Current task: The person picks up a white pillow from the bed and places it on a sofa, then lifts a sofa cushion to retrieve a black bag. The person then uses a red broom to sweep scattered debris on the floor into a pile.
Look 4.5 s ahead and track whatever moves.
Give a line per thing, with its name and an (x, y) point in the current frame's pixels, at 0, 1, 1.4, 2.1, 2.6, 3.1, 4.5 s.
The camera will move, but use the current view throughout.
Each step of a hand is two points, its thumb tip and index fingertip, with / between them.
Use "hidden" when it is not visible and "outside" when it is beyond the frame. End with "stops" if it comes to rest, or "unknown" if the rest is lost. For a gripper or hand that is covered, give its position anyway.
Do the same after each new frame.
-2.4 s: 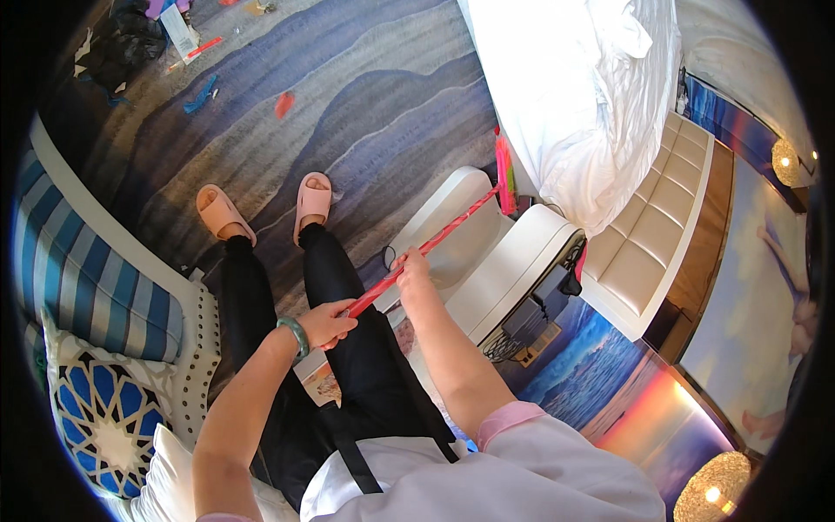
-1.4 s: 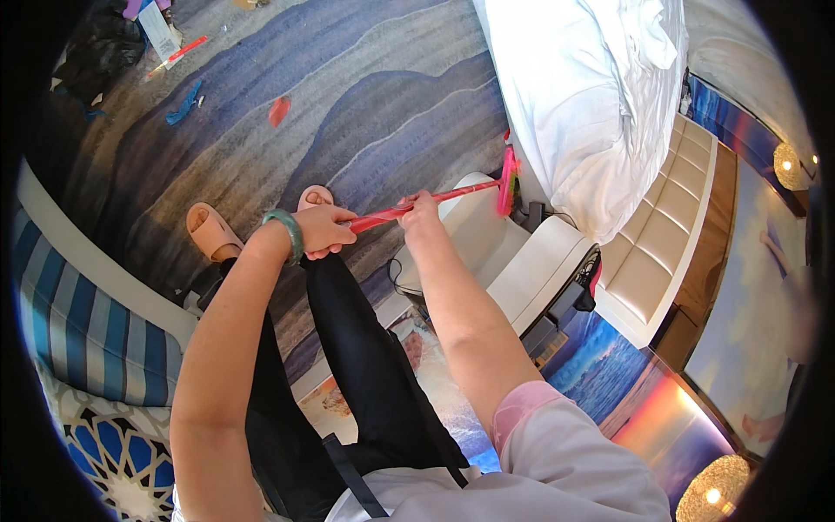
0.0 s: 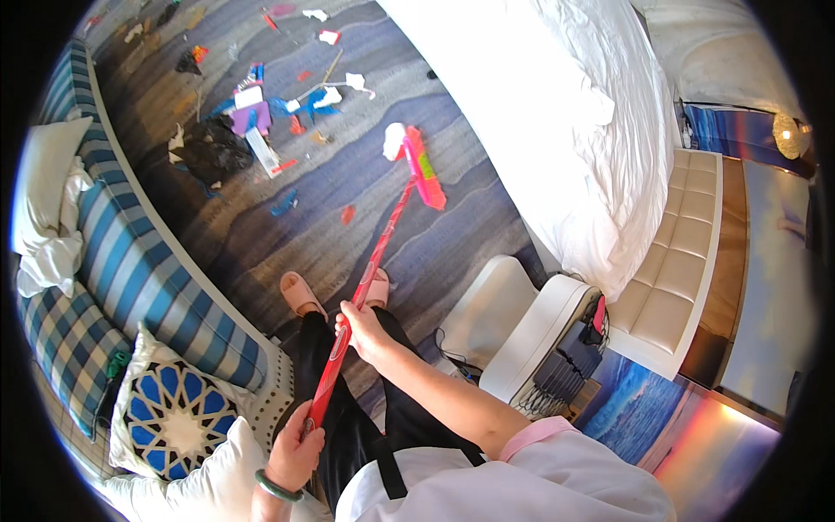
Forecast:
red broom: (385, 241) (404, 167) (373, 165) (353, 157) (401, 173) (335, 179) (360, 178)
left hand: (323, 435)/(318, 408) (312, 224)/(321, 220) (279, 293)/(288, 276) (313, 313)/(314, 297) (375, 332)/(372, 314) (323, 402)/(311, 377) (342, 324)/(339, 312)
right hand: (340, 302)/(342, 309) (378, 180)/(376, 186) (342, 200)/(341, 209) (341, 206)/(343, 216) (392, 223)/(396, 230) (324, 255)/(330, 260) (355, 218)/(357, 225)

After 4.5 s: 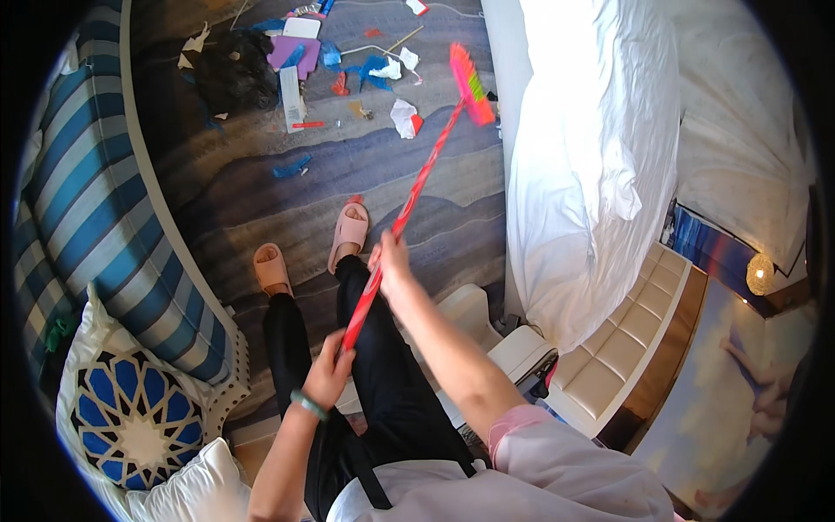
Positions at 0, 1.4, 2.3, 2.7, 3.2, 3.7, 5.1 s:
red broom: (415, 193) (468, 240) (585, 292) (630, 185) (648, 244) (599, 154) (637, 276)
left hand: (353, 354)/(348, 336) (405, 425)/(397, 400) (605, 500)/(620, 493) unknown
right hand: (385, 229)/(385, 238) (415, 279)/(413, 287) (476, 268)/(473, 284) (444, 121)/(451, 142) (516, 209)/(515, 225) (427, 108)/(424, 122) (456, 237)/(469, 272)

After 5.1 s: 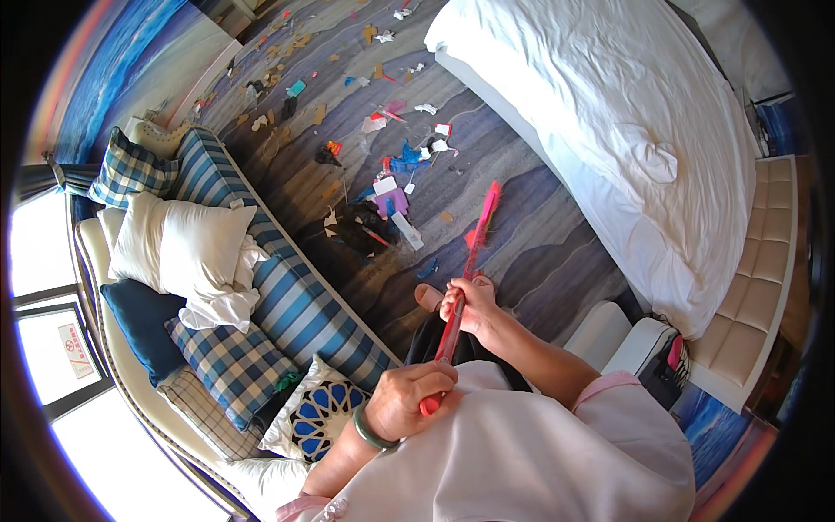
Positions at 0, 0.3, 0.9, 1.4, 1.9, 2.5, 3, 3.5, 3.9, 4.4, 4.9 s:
red broom: (470, 268) (416, 248) (418, 277) (462, 296) (429, 288) (494, 289) (445, 219) (480, 134) (443, 118) (520, 228) (619, 375)
left hand: (455, 396)/(448, 390) (437, 388)/(430, 383) (403, 406)/(394, 398) (407, 441)/(400, 431) (399, 425)/(389, 419) (451, 406)/(445, 400) (484, 387)/(475, 375) (567, 217)/(556, 201) (607, 199)/(596, 187) (667, 260)/(655, 273) (713, 340)/(709, 352)
right hand: (450, 278)/(458, 288) (404, 257)/(410, 264) (399, 290)/(407, 297) (438, 312)/(442, 320) (402, 301)/(407, 311) (468, 293)/(474, 301) (430, 240)/(434, 247) (475, 167)/(480, 171) (456, 135)/(457, 140) (517, 213)/(520, 218) (606, 359)/(612, 354)

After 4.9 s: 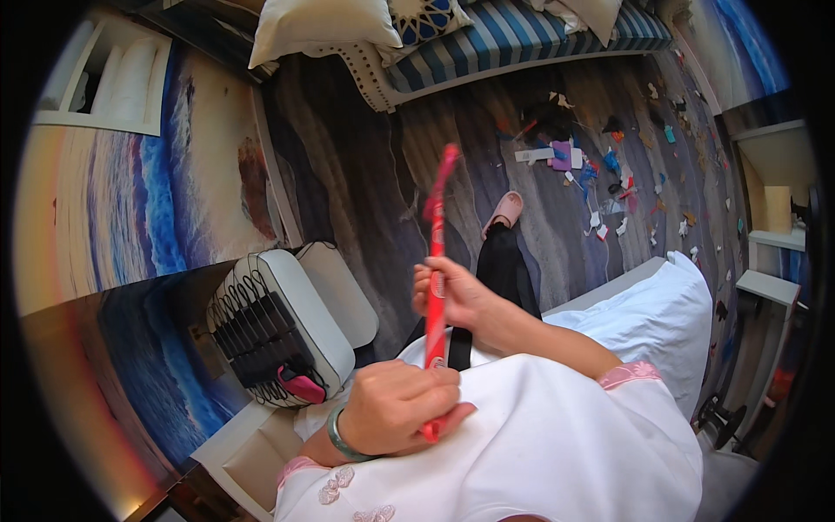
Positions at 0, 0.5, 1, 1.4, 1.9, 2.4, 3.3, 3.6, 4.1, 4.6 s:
red broom: (437, 248) (454, 202) (590, 106) (498, 124) (450, 173) (439, 183) (460, 201) (469, 182) (432, 140) (431, 76)
left hand: (465, 406)/(450, 397) (516, 266)/(509, 258) (635, 217)/(619, 198) (502, 243)/(516, 218) (447, 275)/(436, 265) (453, 279)/(441, 270) (483, 351)/(468, 335) (481, 337)/(462, 311) (514, 220)/(514, 205) (471, 81)/(468, 75)
right hand: (427, 257)/(428, 268) (444, 215)/(448, 227) (571, 136)/(565, 139) (492, 149)/(492, 156) (448, 193)/(451, 201) (437, 207)/(442, 211) (458, 255)/(462, 264) (452, 231)/(456, 242) (407, 177)/(407, 191) (411, 112)/(403, 115)

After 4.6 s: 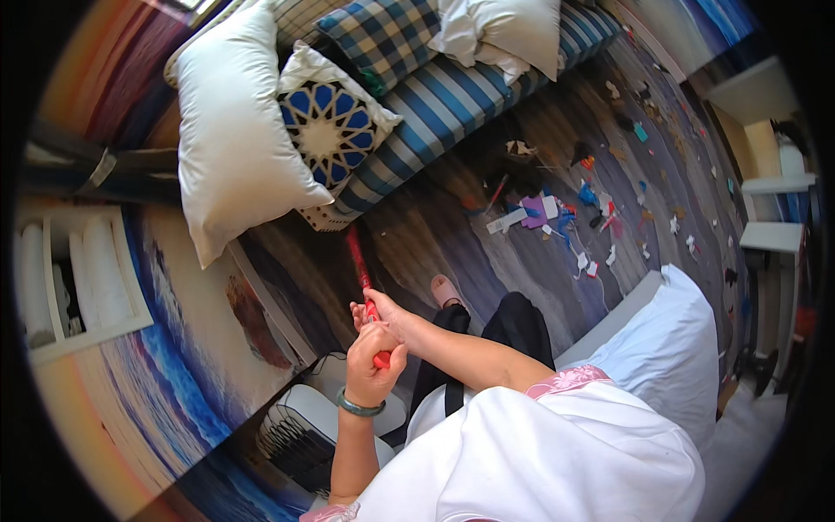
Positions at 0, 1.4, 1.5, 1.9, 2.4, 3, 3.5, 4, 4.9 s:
red broom: (365, 284) (612, 199) (630, 189) (640, 174) (560, 180) (623, 158) (617, 115) (544, 103) (632, 168)
left hand: (399, 346)/(393, 350) (675, 244)/(661, 249) (684, 238)/(669, 242) (688, 268)/(679, 274) (622, 213)/(622, 215) (686, 220)/(680, 225) (631, 141)/(631, 148) (527, 78)/(519, 81) (635, 123)/(636, 114)
right hand: (363, 290)/(356, 304) (545, 211)/(545, 218) (568, 195)/(569, 202) (577, 186)/(579, 194) (501, 191)/(503, 200) (557, 171)/(555, 179) (570, 118)/(566, 126) (491, 121)/(488, 130) (591, 191)/(588, 188)

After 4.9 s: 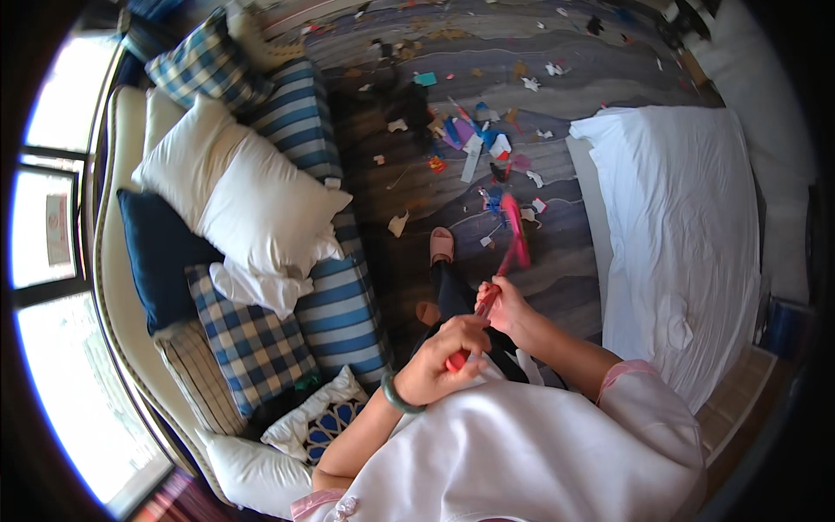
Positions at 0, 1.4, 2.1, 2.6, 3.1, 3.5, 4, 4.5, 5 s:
red broom: (502, 271) (470, 143) (512, 254) (472, 166) (445, 197) (430, 156) (566, 229) (562, 99) (601, 189)
left hand: (487, 366)/(478, 356) (449, 194)/(440, 192) (466, 257)/(461, 254) (434, 291)/(425, 278) (393, 258)/(381, 253) (381, 283)/(367, 268) (535, 197)/(532, 203) (577, 82)/(571, 87) (576, 114)/(573, 120)
right hand: (492, 276)/(489, 283) (438, 154)/(436, 162) (477, 250)/(478, 257) (438, 174)/(437, 184) (418, 204)/(421, 213) (413, 170)/(414, 182) (537, 230)/(536, 232) (509, 108)/(509, 111) (544, 183)/(548, 186)

